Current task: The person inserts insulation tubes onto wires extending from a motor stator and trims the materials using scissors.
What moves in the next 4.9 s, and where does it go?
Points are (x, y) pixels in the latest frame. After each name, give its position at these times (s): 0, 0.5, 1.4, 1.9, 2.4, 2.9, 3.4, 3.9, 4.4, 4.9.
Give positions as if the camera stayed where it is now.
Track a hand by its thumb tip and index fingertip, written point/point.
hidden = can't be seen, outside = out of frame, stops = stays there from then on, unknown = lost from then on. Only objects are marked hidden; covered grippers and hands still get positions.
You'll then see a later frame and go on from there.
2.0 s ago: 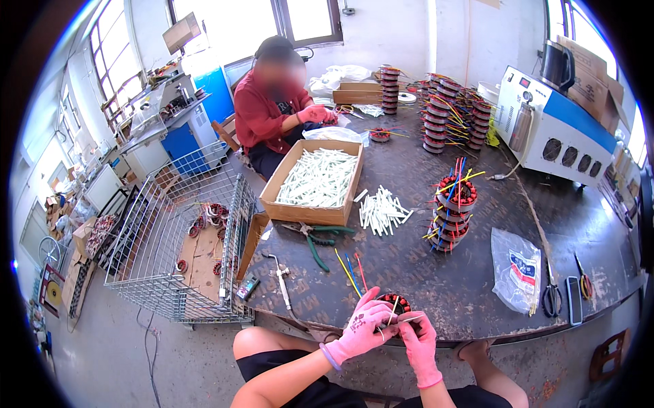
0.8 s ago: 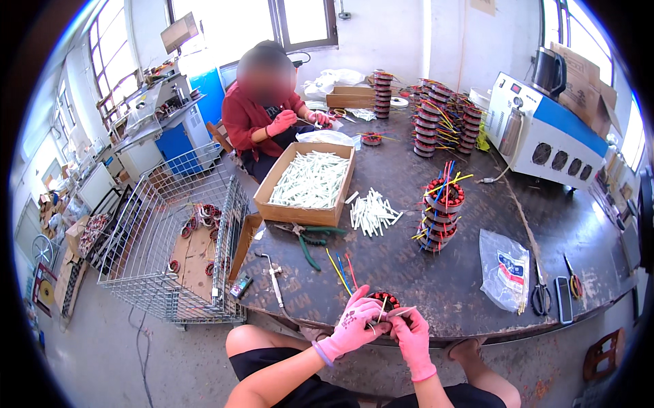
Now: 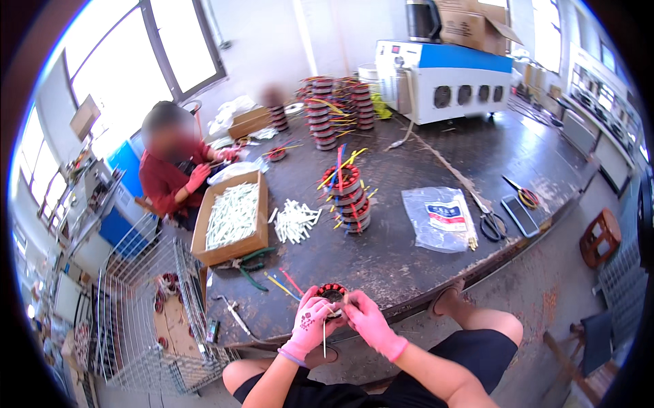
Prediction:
large black-handled scissors: (487, 217) (475, 242) (439, 297) (364, 338) (359, 335) (360, 334) (364, 341) (351, 337) (344, 335) (337, 337)
thin wooden stick offcuts: (324, 335) (325, 336) (296, 313) (299, 316) (295, 317) (295, 317) (291, 314) (291, 316) (291, 314) (278, 308)
left hand: (343, 320)/(337, 308) (343, 321)/(337, 309) (326, 332)/(305, 316) (307, 321)/(316, 321) (304, 320)/(313, 322) (303, 317)/(312, 320) (300, 316)/(308, 317) (300, 311)/(309, 313) (299, 311)/(305, 312) (287, 297)/(301, 302)
right hand: (344, 305)/(342, 306) (398, 249)/(397, 240) (442, 313)/(430, 313) (378, 339)/(370, 361) (365, 341)/(364, 355) (366, 336)/(367, 359) (372, 344)/(374, 364) (363, 340)/(356, 361) (352, 337)/(354, 359) (346, 337)/(338, 359)

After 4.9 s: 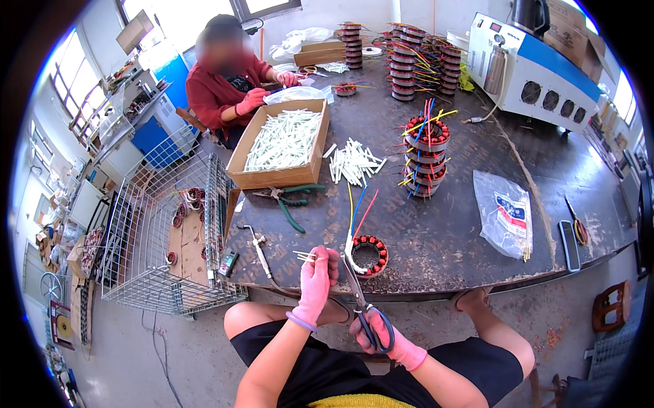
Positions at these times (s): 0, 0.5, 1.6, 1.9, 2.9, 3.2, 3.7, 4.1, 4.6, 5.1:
motor stator with red windings and white-sleeved leads: (368, 256) (368, 256) (368, 256) (368, 256) (365, 257) (356, 255) (352, 259) (195, 217) hidden hidden
large black-handled scissors: (364, 308) (354, 302) (546, 240) stops
thin wooden stick offcuts: (307, 256) (303, 257) (164, 266) hidden hidden hidden hidden hidden hidden hidden
left hand: (321, 246)/(334, 255) (318, 251)/(328, 261) (172, 258)/(185, 257) (225, 216)/(219, 217) (357, 287)/(368, 257) (350, 280)/(353, 261) (349, 277)/(355, 266) (217, 230)/(206, 219) (218, 231)/(206, 227) (345, 248)/(342, 225)
right hand: (372, 310)/(353, 329) (358, 303)/(346, 326) (499, 251)/(500, 240) (417, 269)/(414, 255) outside unknown

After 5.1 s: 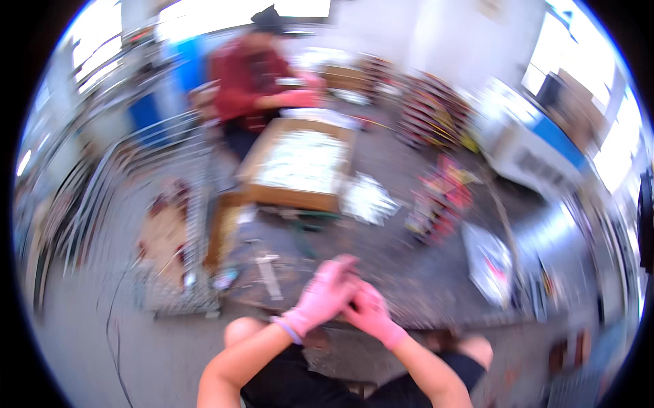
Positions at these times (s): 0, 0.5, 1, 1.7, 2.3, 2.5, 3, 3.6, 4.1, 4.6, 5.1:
motor stator with red, yellow and blue leads: (448, 184) (448, 184) (448, 184) (374, 296) (357, 289) (354, 287) (363, 297) (368, 302) (368, 304) (381, 306) (374, 302)
left hand: (351, 284)/(350, 261) (329, 274)/(329, 265) (329, 272)/(329, 264) (308, 265)/(302, 246) (334, 279)/(332, 280) (335, 276)/(335, 274) (342, 309)/(347, 294) (357, 320)/(361, 300) (351, 322)/(352, 305) (373, 322)/(372, 303) (358, 311)/(355, 313)
right hand: (338, 304)/(340, 288) (368, 298)/(370, 287) (458, 198)/(457, 200) (380, 287)/(388, 286) (344, 281)/(358, 277) (348, 279)/(356, 275) (367, 287)/(363, 278) (366, 299)/(360, 291) (368, 298)/(361, 292) (376, 305)/(373, 297) (374, 300)/(376, 291)

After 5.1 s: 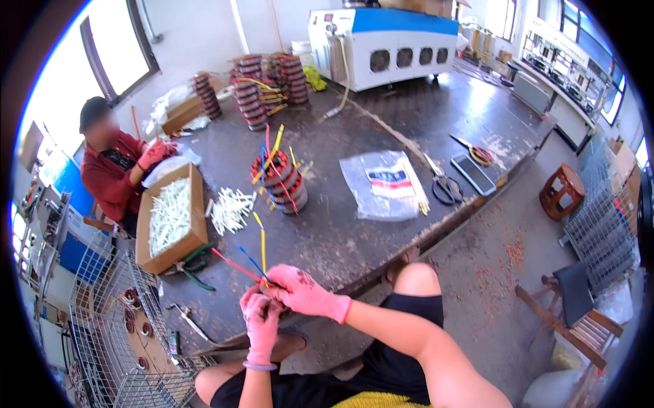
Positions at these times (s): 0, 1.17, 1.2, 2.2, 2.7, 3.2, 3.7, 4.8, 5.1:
motor stator with red, yellow and blue leads: (271, 293) (274, 286) (277, 287) (276, 287) (255, 292) (254, 294) (258, 290) (254, 294) (251, 295)
small bunch of white insulation tubes: hidden hidden hidden hidden hidden hidden (182, 192) (290, 252) (283, 260)
left hand: (276, 305)/(273, 308) (293, 292)/(286, 289) (293, 292)/(286, 288) (298, 292)/(294, 285) (275, 302)/(272, 295) (274, 306)/(271, 297) (279, 304)/(277, 291) (266, 302)/(268, 296) (256, 298)/(262, 295)
right hand: (267, 291)/(267, 282) (279, 283)/(279, 279) (280, 283)/(279, 280) (285, 273)/(278, 269) (225, 230)/(230, 228) (192, 223)/(186, 216) (179, 205)/(188, 194) (279, 263)/(281, 258) (278, 273)/(279, 266)

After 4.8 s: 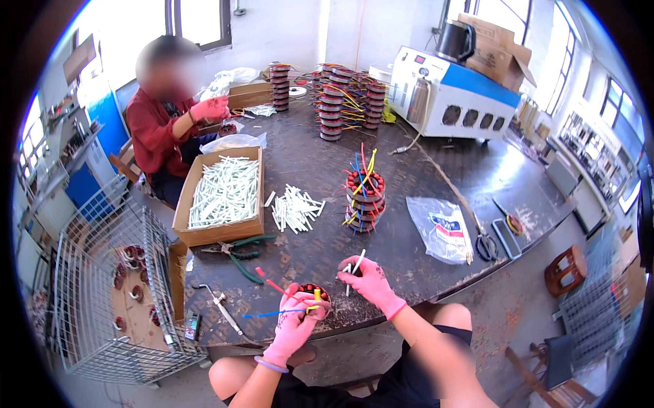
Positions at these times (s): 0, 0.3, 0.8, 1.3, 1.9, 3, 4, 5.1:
motor stator with red, yellow and blue leads: (312, 300) (308, 300) (312, 304) (320, 306) (319, 307) (318, 302) (326, 297) (317, 308)
small bunch of white insulation tubes: (354, 269) (345, 275) (345, 277) (373, 218) (370, 211) (334, 269) (336, 298) (362, 274)
left hand: (323, 311)/(326, 305) (313, 304)/(318, 303) (302, 288)/(303, 278) (316, 292)/(323, 285) (317, 293)/(325, 287) (318, 287)/(323, 278) (335, 269)/(343, 261) (329, 265)/(328, 257)
right hand: (339, 276)/(342, 272) (337, 286)/(339, 279) (332, 279)/(332, 274) (350, 225)/(343, 224) (345, 222)/(340, 224) (320, 277)/(320, 269) (330, 293)/(329, 286) (338, 286)/(339, 283)

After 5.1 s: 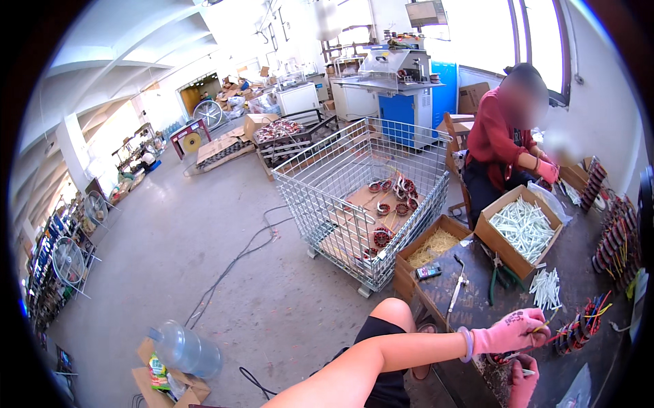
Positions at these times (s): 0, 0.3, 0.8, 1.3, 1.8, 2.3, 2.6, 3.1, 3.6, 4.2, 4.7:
motor stator with red, yellow and blue leads: (499, 354) (505, 353) (508, 353) (512, 352) (510, 353) stops
small bunch of white insulation tubes: (527, 372) (531, 374) (537, 376) (544, 379) (573, 352) (563, 343) (549, 343) (533, 355) (527, 370) (534, 382) (517, 360)
left hand: (536, 339)/(541, 335) (537, 333)/(540, 332) (524, 341)/(529, 341) (525, 332)/(528, 328) (516, 356)/(515, 354) (514, 362)/(515, 354) (516, 363)/(519, 354) (522, 339)/(538, 330) (527, 348)/(538, 338) (521, 346)/(530, 339) (531, 346)/(539, 344)
right hand: (513, 361)/(512, 361) (525, 376)/(520, 373) (523, 383)/(528, 366) (534, 374)/(525, 369) (558, 348)/(557, 341) (549, 351)/(553, 340) (543, 349)/(549, 338) (526, 358)/(533, 348) (522, 357)/(534, 342) (526, 372)/(524, 358) (512, 353)/(518, 353)

